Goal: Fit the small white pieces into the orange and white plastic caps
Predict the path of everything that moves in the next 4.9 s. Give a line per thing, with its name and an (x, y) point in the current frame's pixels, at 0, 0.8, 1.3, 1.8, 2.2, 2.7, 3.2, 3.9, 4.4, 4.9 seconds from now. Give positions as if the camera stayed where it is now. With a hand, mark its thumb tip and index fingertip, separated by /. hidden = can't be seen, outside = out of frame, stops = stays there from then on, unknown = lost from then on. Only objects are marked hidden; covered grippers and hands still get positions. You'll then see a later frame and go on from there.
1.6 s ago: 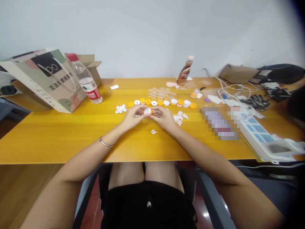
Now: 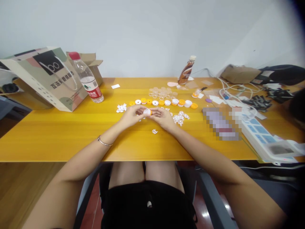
white plastic cap: (147, 113) (142, 115) (139, 128) (139, 128) (139, 128) (139, 128) (139, 128) (141, 111) (146, 113) (147, 115)
left hand: (149, 115)/(148, 111) (143, 120)/(144, 115) (144, 122)/(143, 119) (144, 120)/(144, 121) (146, 120)/(144, 122) (145, 119)/(145, 121) (144, 118)/(147, 116) (140, 114)/(143, 107) (147, 117)/(147, 112) (147, 118)/(148, 114)

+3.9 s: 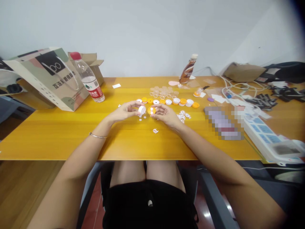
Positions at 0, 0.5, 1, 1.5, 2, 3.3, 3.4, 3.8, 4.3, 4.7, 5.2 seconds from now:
white plastic cap: (142, 110) (147, 113) (148, 115) (145, 115) (145, 128) hidden hidden (145, 129) stops
orange plastic cap: (152, 111) (151, 113) (151, 116) (148, 119) hidden hidden hidden hidden hidden hidden hidden
small white patterned piece: (155, 130) (155, 130) (155, 130) (155, 130) (155, 130) hidden hidden (149, 112) (151, 114) stops
small white patterned piece: hidden hidden hidden hidden hidden (174, 108) (172, 106) (157, 110) (153, 115) stops
left hand: (141, 113)/(144, 107) (148, 116)/(148, 111) (148, 117)/(149, 114) (146, 122)/(148, 117) (151, 134)/(153, 127) (155, 126)/(160, 128) (153, 124)/(160, 125) (149, 112)/(152, 110) (150, 114)/(152, 112) (149, 116)/(154, 115) (149, 115)/(154, 114)
right hand: (151, 116)/(152, 108) (148, 118)/(150, 111) (147, 119)/(150, 112) (151, 118)/(152, 108) (171, 104)/(174, 104) (173, 109)/(175, 107) (169, 108)/(172, 107) (156, 110)/(160, 108) (152, 114)/(153, 114) stops

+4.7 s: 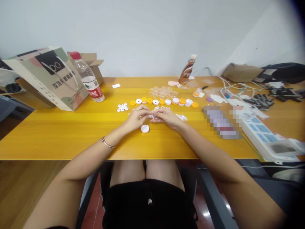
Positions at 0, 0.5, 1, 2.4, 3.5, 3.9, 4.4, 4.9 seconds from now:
small white patterned piece: (151, 116) (151, 116) (151, 116) (149, 114) (159, 105) (157, 106) (156, 107) (153, 111)
small white patterned piece: (152, 116) (152, 116) (152, 116) (150, 115) (159, 105) (158, 106) (157, 108) (153, 112)
left hand: (149, 115)/(154, 115) (149, 115)/(154, 114) (148, 114)/(153, 113) (149, 115)/(149, 113) (155, 122)/(158, 123) (150, 118)/(154, 119) (149, 115)/(154, 115) (146, 112)/(151, 109)
right hand: (152, 115)/(151, 114) (153, 115)/(152, 114) (152, 116)/(152, 114) (150, 116)/(151, 116) (158, 106)/(159, 103) (157, 107)/(158, 104) (156, 108)/(158, 105) (153, 111)/(155, 109)

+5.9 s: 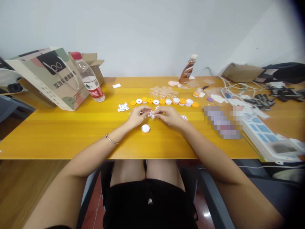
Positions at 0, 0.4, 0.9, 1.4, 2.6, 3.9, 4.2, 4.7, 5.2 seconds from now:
small white patterned piece: (152, 113) (152, 113) (155, 114) (151, 114) (151, 111) (150, 111) (147, 109) (147, 116) (148, 121)
small white patterned piece: (152, 113) (153, 114) (156, 114) (151, 115) (152, 112) (150, 111) (148, 110) (147, 116) (149, 121)
left hand: (149, 113)/(151, 110) (148, 113)/(153, 111) (145, 110)/(148, 108) (149, 112)/(152, 111) (149, 111)/(151, 108) (150, 112)/(150, 109) (148, 109)/(148, 108) (149, 117)/(150, 116) (149, 121)/(150, 120)
right hand: (155, 115)/(153, 117) (154, 115)/(153, 116) (156, 114)/(157, 114) (151, 116)/(151, 115) (153, 113)/(154, 112) (151, 113)/(153, 113) (149, 114)/(152, 113) (147, 129)/(149, 124) (148, 127)/(150, 123)

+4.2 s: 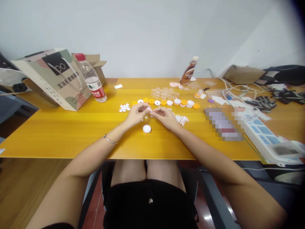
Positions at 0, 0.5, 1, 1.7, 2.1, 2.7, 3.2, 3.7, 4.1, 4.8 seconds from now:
white plastic cap: (147, 129) (149, 125) (150, 125) (150, 124) (153, 120) (153, 118) (154, 112) stops
small white patterned piece: (149, 110) (148, 117) (149, 121) (150, 122) (153, 119) (152, 116) (154, 111) hidden hidden (152, 109)
small white patterned piece: (149, 111) (149, 117) (150, 121) (151, 122) (153, 119) (153, 116) (154, 111) hidden hidden (152, 109)
clear plastic dome cover: hidden hidden hidden hidden hidden (150, 92) (148, 104) (151, 110) (151, 111) (152, 108)
left hand: (150, 110)/(149, 108) (150, 118)/(152, 117) (150, 122)/(151, 121) (152, 122)/(152, 122) (151, 94)/(154, 88) (151, 93)/(151, 89) (151, 107)/(148, 102) (154, 112)/(150, 108) (150, 111)/(150, 108) (150, 106)/(151, 105)
right hand: (151, 114)/(153, 113) (149, 129)/(150, 124) (149, 127)/(151, 123) (149, 128)/(152, 124) (151, 126)/(153, 120) (151, 123)/(152, 116) (151, 117)/(151, 113) (150, 118)/(149, 116) (150, 118)/(151, 120) (153, 113)/(152, 118)

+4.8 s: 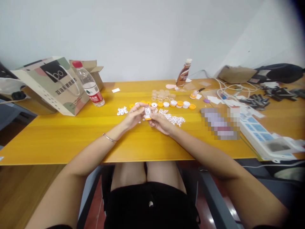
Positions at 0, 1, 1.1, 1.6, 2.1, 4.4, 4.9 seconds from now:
clear plastic dome cover: (148, 111) (146, 112) (147, 116) (146, 117) (147, 116) hidden hidden
left hand: (146, 109)/(148, 107) (148, 116)/(149, 108) (149, 115)/(148, 111) (146, 118)/(148, 115) (145, 115)/(147, 112) (119, 109)/(118, 109) (126, 115)/(126, 115)
right hand: (149, 115)/(149, 120) (147, 119)/(146, 121) (147, 122)/(145, 121) stops

